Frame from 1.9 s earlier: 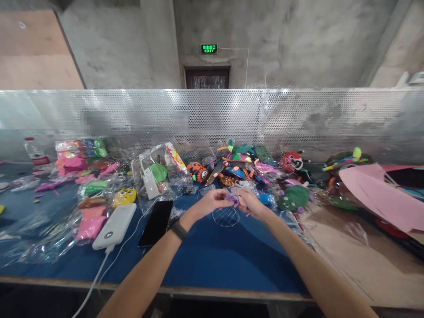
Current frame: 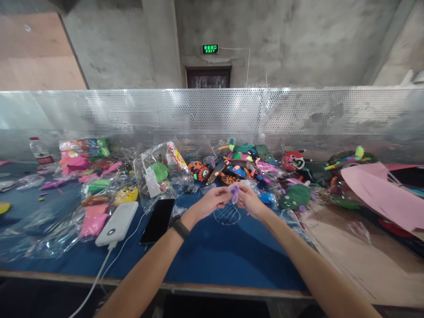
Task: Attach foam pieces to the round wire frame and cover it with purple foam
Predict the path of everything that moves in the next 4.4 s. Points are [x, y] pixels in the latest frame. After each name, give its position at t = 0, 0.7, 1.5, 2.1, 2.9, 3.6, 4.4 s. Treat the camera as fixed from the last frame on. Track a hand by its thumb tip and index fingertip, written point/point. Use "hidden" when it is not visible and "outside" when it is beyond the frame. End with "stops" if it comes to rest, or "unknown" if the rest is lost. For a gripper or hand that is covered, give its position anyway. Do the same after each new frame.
purple foam clay piece: [235, 193] [229, 193] [230, 188] [224, 185] [245, 188] [236, 187] [224, 187]
small clear plastic wrapper: [233, 190] [228, 192] [228, 189] [220, 189] [224, 190] [226, 196] [218, 192]
left hand: [233, 196]/[236, 195] [230, 188]/[223, 194] [230, 194]/[226, 195] [220, 188]/[211, 194] [227, 188]/[223, 194] [230, 196]/[223, 197] [218, 191]/[210, 198]
right hand: [230, 190]/[233, 192] [230, 189]/[232, 196] [232, 188]/[235, 195] [226, 193]/[227, 195] [242, 180]/[241, 189] [243, 177]/[245, 200] [226, 194]/[225, 187]

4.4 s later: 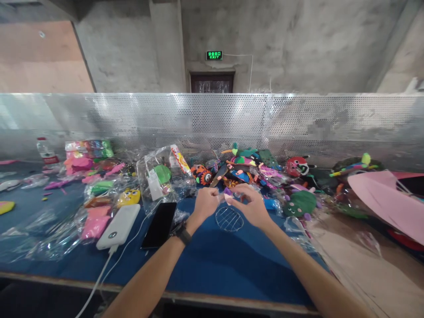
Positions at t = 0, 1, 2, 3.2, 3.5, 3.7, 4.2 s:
purple foam clay piece: [228, 192] hidden [243, 195] [240, 192] [240, 194] [238, 197] [248, 188]
pale pink foam clay piece: hidden hidden hidden [231, 192] [231, 193] [230, 194] [242, 189]
small clear plastic wrapper: [221, 197] [228, 196] [231, 195] [224, 198] [225, 199] [224, 201] [225, 194]
left hand: [222, 196]/[213, 202] [230, 197]/[220, 204] [234, 199]/[229, 195] [226, 193]/[229, 197] [225, 192]/[228, 197] [227, 193]/[230, 198] [223, 191]/[226, 193]
right hand: [230, 199]/[229, 192] [245, 183]/[244, 192] [234, 195]/[237, 202] [233, 196]/[234, 191] [233, 196]/[233, 192] [232, 198]/[229, 195] [241, 188]/[239, 185]

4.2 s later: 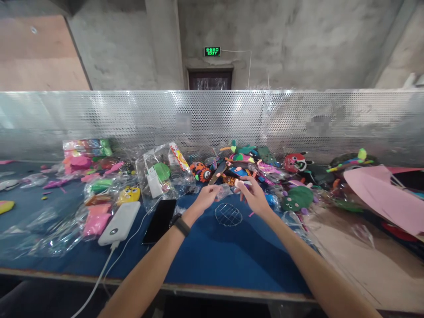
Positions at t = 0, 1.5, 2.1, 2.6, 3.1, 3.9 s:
purple foam clay piece: [246, 184] [240, 189] hidden hidden [229, 191] [232, 188]
pale pink foam clay piece: [240, 185] [230, 189] [230, 189] [228, 195] [221, 191] [229, 188]
left hand: [221, 187]/[225, 190] [228, 189]/[228, 191] [232, 195]/[229, 195] [234, 199]/[232, 196] [226, 190]/[222, 199] [229, 191]/[232, 185]
right hand: [239, 184]/[237, 181] [235, 189]/[233, 192] [234, 190]/[231, 196] [231, 194]/[235, 203] [227, 200]/[226, 188] [233, 192]/[230, 185]

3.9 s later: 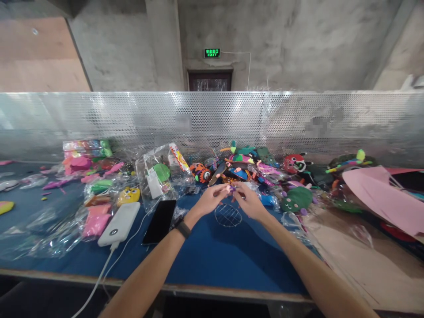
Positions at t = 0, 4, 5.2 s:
pale pink foam clay piece: [229, 188] [234, 203] [234, 202]
salmon foam clay packet: [99, 209] [88, 187] [90, 207]
orange-brown foam clay packet: [97, 201] [76, 165] hidden
large clear plastic bag: [61, 234] [95, 218] [91, 233]
left hand: [229, 191]/[232, 186] [98, 164]/[82, 163] [108, 181]/[95, 188]
right hand: [233, 193]/[230, 185] [232, 203]/[237, 205] [232, 203]/[237, 205]

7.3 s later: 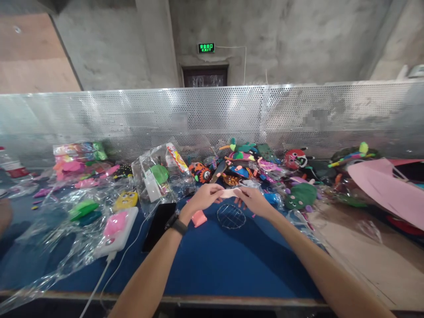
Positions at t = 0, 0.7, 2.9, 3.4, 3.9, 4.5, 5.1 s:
pale pink foam clay piece: [229, 193] [234, 188] [243, 194] [242, 194] hidden hidden hidden
bright pink foam clay packet: [115, 223] [115, 223] hidden [119, 224] [103, 172] [232, 202] [228, 193]
orange-brown foam clay packet: hidden [204, 199] [211, 211] stops
left hand: [226, 192]/[227, 193] [202, 193]/[197, 195] unknown

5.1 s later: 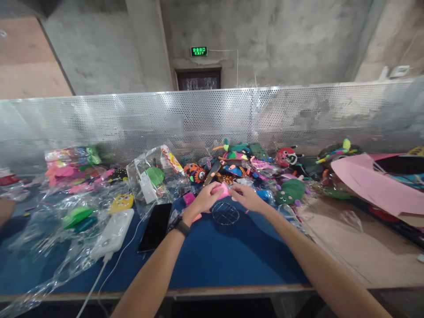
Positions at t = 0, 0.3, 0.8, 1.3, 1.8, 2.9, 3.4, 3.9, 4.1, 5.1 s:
bright pink foam clay packet: [221, 191] [223, 196] [223, 194] [223, 205] [217, 191] [217, 191] [220, 200] [216, 192] [215, 189] [221, 191]
left hand: [223, 189]/[225, 189] [226, 193]/[230, 192] [221, 183]/[218, 195] [225, 186]/[225, 194] [209, 177]/[215, 182] [219, 181]/[211, 192] [221, 184]/[216, 195] [212, 176]/[214, 186] [212, 175]/[214, 186] [222, 182]/[222, 195]
right hand: [230, 191]/[233, 197] [230, 192]/[232, 200] [230, 188]/[232, 198] [227, 199]/[230, 206] [223, 198]/[226, 203] [228, 190]/[228, 196] [225, 197]/[226, 202] [228, 188]/[227, 193] [222, 197]/[224, 201] [225, 193]/[226, 196]

